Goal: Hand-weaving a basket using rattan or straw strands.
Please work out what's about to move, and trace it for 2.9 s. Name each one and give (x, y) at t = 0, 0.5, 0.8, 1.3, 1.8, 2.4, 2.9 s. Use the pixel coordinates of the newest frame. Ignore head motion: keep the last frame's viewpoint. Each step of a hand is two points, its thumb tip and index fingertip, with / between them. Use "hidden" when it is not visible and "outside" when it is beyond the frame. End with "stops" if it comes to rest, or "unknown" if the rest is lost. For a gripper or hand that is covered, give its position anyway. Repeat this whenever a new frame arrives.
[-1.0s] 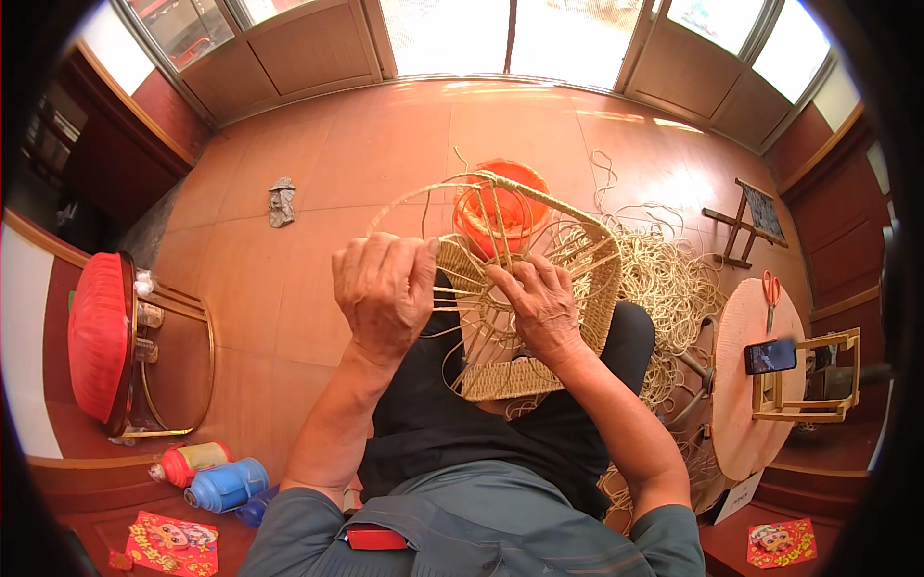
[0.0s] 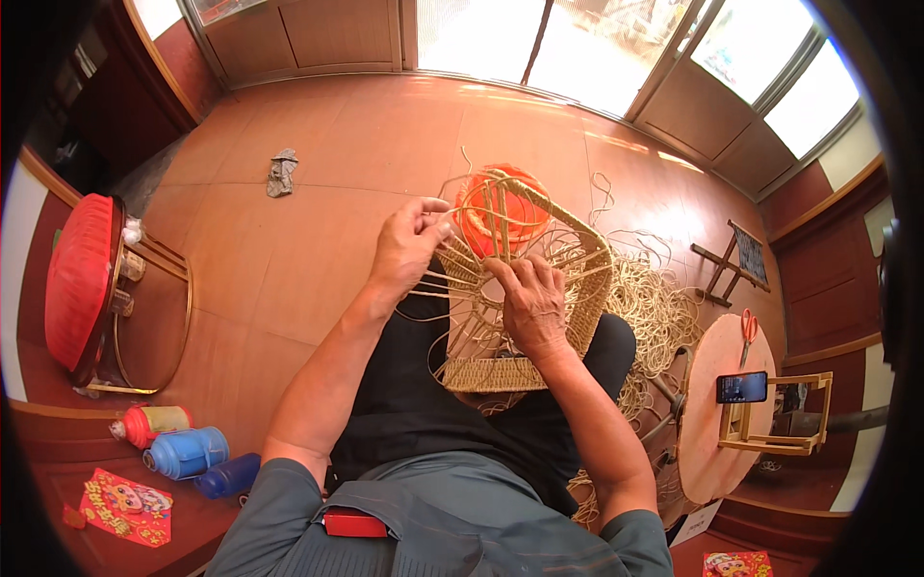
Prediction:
long straw weaving strand: (455, 211) (372, 301) (379, 327) (326, 190) (405, 229) (372, 253) (394, 229)
left hand: (450, 223)/(446, 207) (335, 305)/(343, 299) (347, 337)/(354, 332) (270, 183)/(277, 190) (387, 248)/(393, 239) (415, 273)/(427, 258) (406, 278)/(427, 266)
right hand: (511, 286)/(493, 262) (494, 281)/(490, 268) (472, 279)/(484, 268) stops

